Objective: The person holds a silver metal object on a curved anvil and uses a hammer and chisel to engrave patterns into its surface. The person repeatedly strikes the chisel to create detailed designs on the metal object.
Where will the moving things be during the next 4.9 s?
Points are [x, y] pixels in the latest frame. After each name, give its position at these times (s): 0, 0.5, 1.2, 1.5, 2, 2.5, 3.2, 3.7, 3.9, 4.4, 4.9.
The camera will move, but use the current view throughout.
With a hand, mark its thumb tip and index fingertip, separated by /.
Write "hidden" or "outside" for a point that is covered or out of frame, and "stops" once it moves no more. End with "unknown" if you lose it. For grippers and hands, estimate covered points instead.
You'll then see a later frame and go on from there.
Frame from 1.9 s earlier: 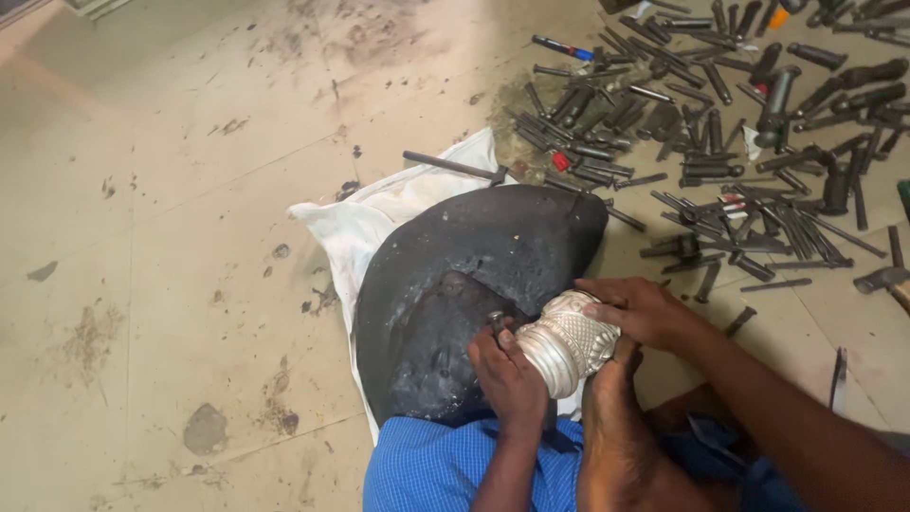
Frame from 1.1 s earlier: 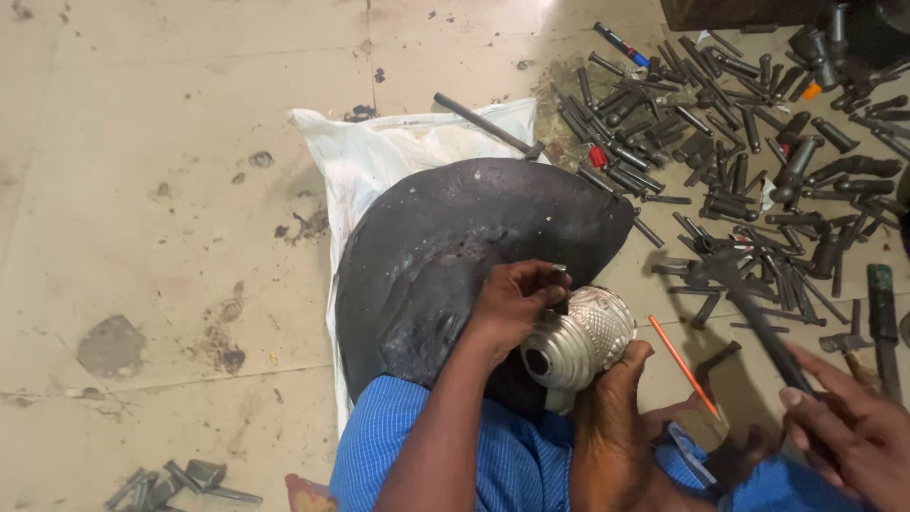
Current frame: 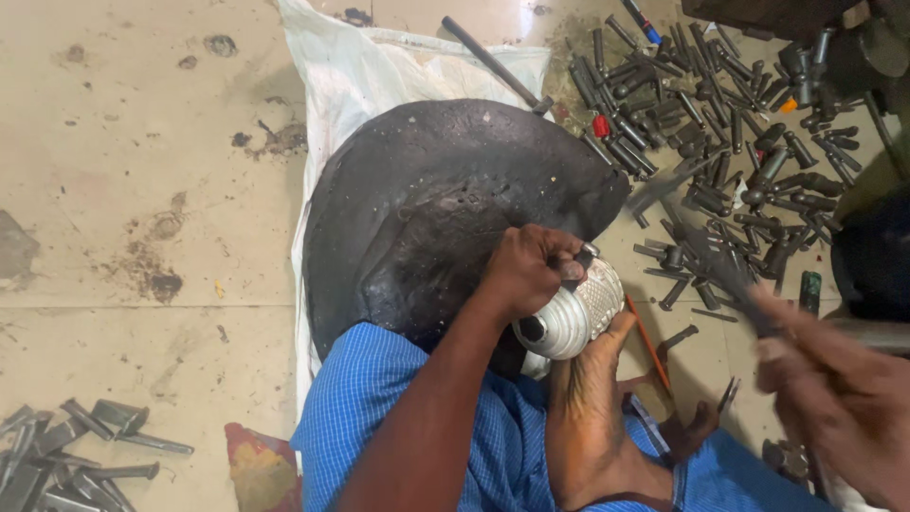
dark-handled chasing hammer: [718, 263] [677, 305] [789, 310] [779, 322] [811, 346] [757, 370] [699, 393] [702, 399] [797, 369] [801, 296] [880, 239]
small steel chisel: [584, 259] [586, 263] [597, 274] [601, 280] [610, 292] [615, 302] [623, 319] [627, 326] [593, 252] [586, 267] [585, 267]
left hand: [580, 272]/[579, 250] [565, 278]/[583, 255] [565, 284]/[591, 261] [574, 288]/[597, 265] [587, 293]/[607, 276] [602, 306]/[614, 292] [606, 323]/[623, 311] [604, 334]/[623, 328] [571, 276]/[603, 253] [585, 271]/[581, 254] [579, 275]/[583, 254]
right hand: [770, 353]/[750, 302] [741, 402]/[745, 352] [803, 413]/[827, 353] [783, 427]/[787, 368] [784, 437]/[793, 384] [760, 461]/[778, 417] [718, 477]/[735, 424] [712, 484]/[732, 442] [776, 466]/[799, 418] [805, 412]/[813, 361] [825, 406]/[826, 350]

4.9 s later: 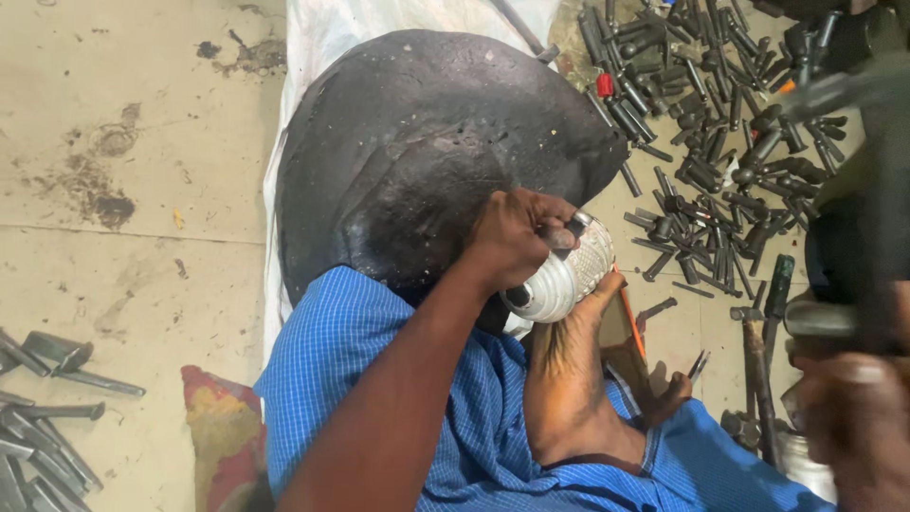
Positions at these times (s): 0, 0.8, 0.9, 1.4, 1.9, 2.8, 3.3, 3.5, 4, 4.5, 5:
embossed silver vessel: [563, 272] [563, 272] [563, 272] [563, 272] [563, 272] [563, 272] [563, 272] [563, 272] [560, 262] [541, 264] [545, 261]
dark-handled chasing hammer: [879, 213] [818, 227] [812, 220] [756, 218] [700, 216] [672, 289] [677, 323] [685, 330] [619, 247] [601, 235] [650, 287]
small steel chisel: [574, 228] [548, 222] [540, 217] [550, 228] [543, 222] [569, 246] [580, 256] [577, 259] [546, 235] [517, 179] [539, 180]
left hand: [568, 235]/[574, 214] [543, 232]/[557, 217] [536, 232]/[549, 219] [547, 237]/[555, 228] [541, 230]/[549, 221] [553, 252]/[570, 235] [572, 262]/[580, 242] [573, 262]/[586, 241] [547, 239]/[550, 222] [520, 186]/[516, 172] [541, 198]/[549, 183]
right hand: [799, 378]/[806, 324] [824, 361]/[852, 305] [823, 351]/[849, 283] [819, 318]/[844, 261] [756, 333]/[763, 266] [716, 384]/[720, 334] [704, 414]/[721, 368] [706, 421]/[732, 373] [592, 259]/[594, 257] [573, 247]/[582, 251] [644, 344]/[638, 325]

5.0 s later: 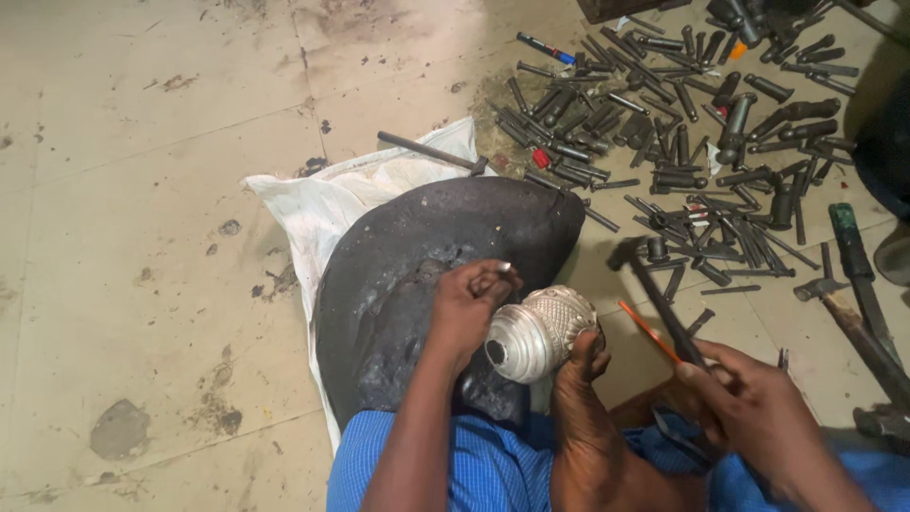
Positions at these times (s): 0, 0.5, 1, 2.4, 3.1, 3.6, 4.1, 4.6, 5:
dark-handled chasing hammer: [665, 313] [652, 339] [631, 365] [661, 382] [731, 351] [617, 354] [644, 362] [717, 349] [609, 300]
small steel chisel: [503, 273] [547, 294] [547, 307] [544, 301] [538, 305] [534, 304] [548, 320] [531, 289] [484, 296]
left hand: [511, 286]/[514, 270] [528, 302]/[543, 283] [529, 311]/[544, 297] [528, 309]/[542, 297] [524, 313]/[540, 296] [522, 312]/[537, 297] [532, 328]/[544, 311] [525, 306]/[530, 295] [496, 298]/[492, 296]
right hand: [682, 373]/[676, 353] [677, 423]/[680, 361] [705, 437]/[716, 380] [667, 467]/[673, 413] [713, 443]/[727, 388] [703, 431]/[712, 378] [668, 474]/[678, 420] [704, 422]/[702, 394] [590, 324]/[589, 328]

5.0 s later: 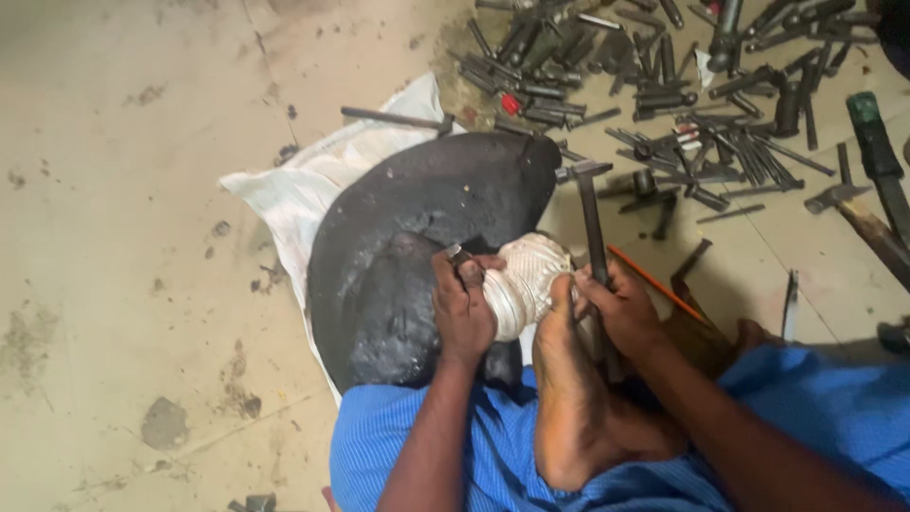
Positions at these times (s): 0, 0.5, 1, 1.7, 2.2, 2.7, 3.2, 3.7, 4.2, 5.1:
dark-handled chasing hammer: [596, 242] [572, 208] [518, 182] [672, 166] [660, 191] [644, 117] [613, 181] [639, 238] [636, 291] [690, 293]
small steel chisel: [458, 259] [422, 271] [429, 294] [452, 250] [485, 252] [491, 248] [501, 246] [509, 255] [525, 261] [540, 283]
left hand: [469, 258]/[468, 257] [433, 263]/[441, 266] [438, 293]/[442, 296] [467, 256]/[455, 241] [490, 256]/[487, 248] [491, 256]/[487, 240] [502, 258]/[495, 242] [505, 264]/[499, 248] [508, 276]/[514, 253] [521, 285]/[537, 272]
right hand: [578, 270]/[579, 274] [559, 257]/[577, 237] [527, 234]/[544, 204] [723, 250]/[727, 228] [756, 290]/[743, 211] [759, 270]/[760, 188] [690, 349]/[678, 303] [721, 342]/[704, 288] [726, 378]/[723, 325] [754, 394]/[753, 359]

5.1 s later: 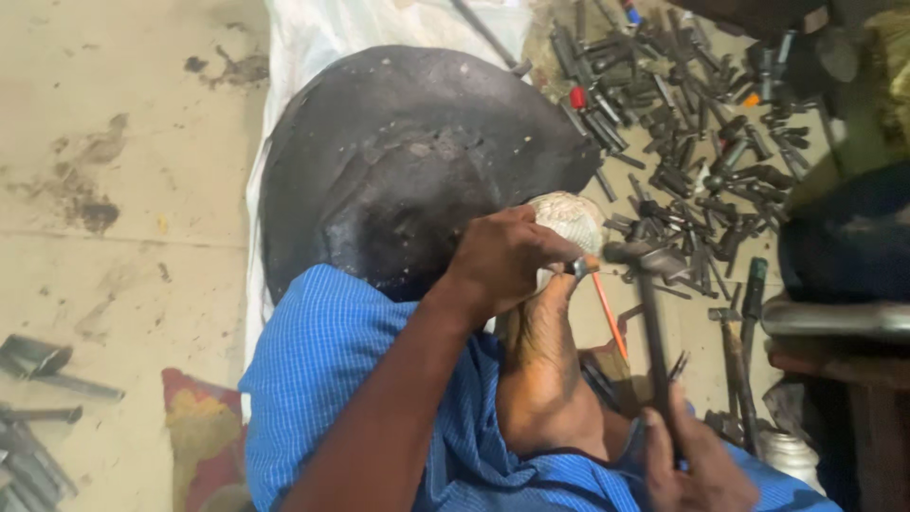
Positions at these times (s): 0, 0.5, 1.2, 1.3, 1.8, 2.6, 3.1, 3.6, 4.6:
dark-handled chasing hammer: [655, 338] [737, 301] [656, 298] [784, 260] [651, 321] [658, 349] [788, 234] [733, 143] [709, 177]
small steel chisel: [574, 267] [526, 183] [558, 229] [561, 229] [567, 242] [576, 264] [501, 193] [524, 203] [551, 209]
left hand: [547, 260]/[583, 256] [520, 191]/[536, 179] [536, 228]/[558, 213] [541, 225]/[556, 212] [554, 249]/[565, 233] [550, 257]/[571, 254] [506, 198]/[511, 180] [529, 203]/[537, 185] [541, 217]/[551, 193]
right hand: [665, 434]/[681, 407] [715, 391]/[748, 344] [688, 392]/[709, 340] [739, 389]/[749, 348] [670, 407]/[687, 373] [667, 433]/[695, 398] [773, 336]/[808, 280] [769, 257]/[781, 185] [761, 319]/[771, 260]

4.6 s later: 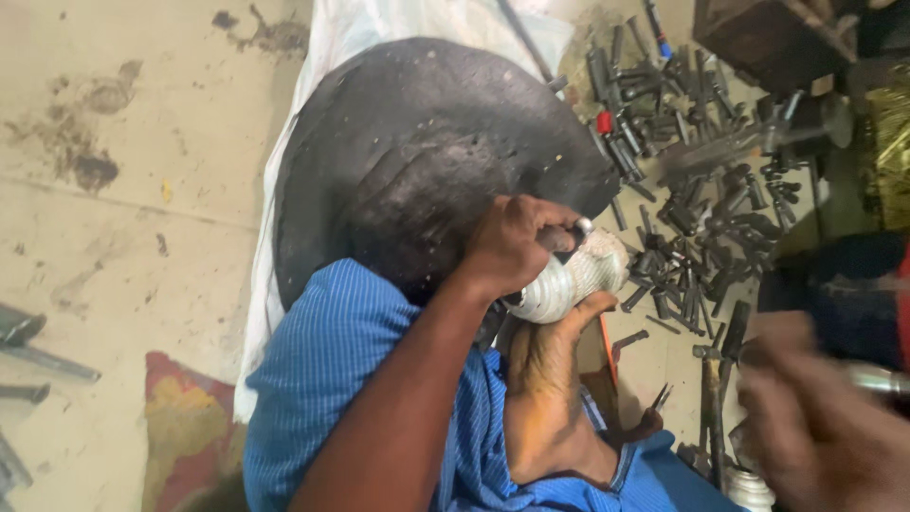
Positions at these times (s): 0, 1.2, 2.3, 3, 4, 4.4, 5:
dark-handled chasing hammer: [739, 228] [675, 343] [695, 300] [622, 240] [700, 252] [665, 293] [659, 328]
small steel chisel: [577, 233] [594, 268] [567, 235] [533, 196] [574, 222] [576, 232] [571, 247]
left hand: [566, 240]/[580, 217] [567, 269]/[583, 255] [561, 249]/[573, 218] [544, 200]/[541, 195] [555, 227]/[579, 220] [563, 234]/[583, 222] [557, 251]/[576, 240]
right hand: [773, 373]/[787, 317] [703, 438]/[713, 401] [650, 316]/[663, 310] [595, 249]/[600, 251] [698, 359]/[724, 295] [682, 388]/[697, 336] [664, 421]/[691, 373]

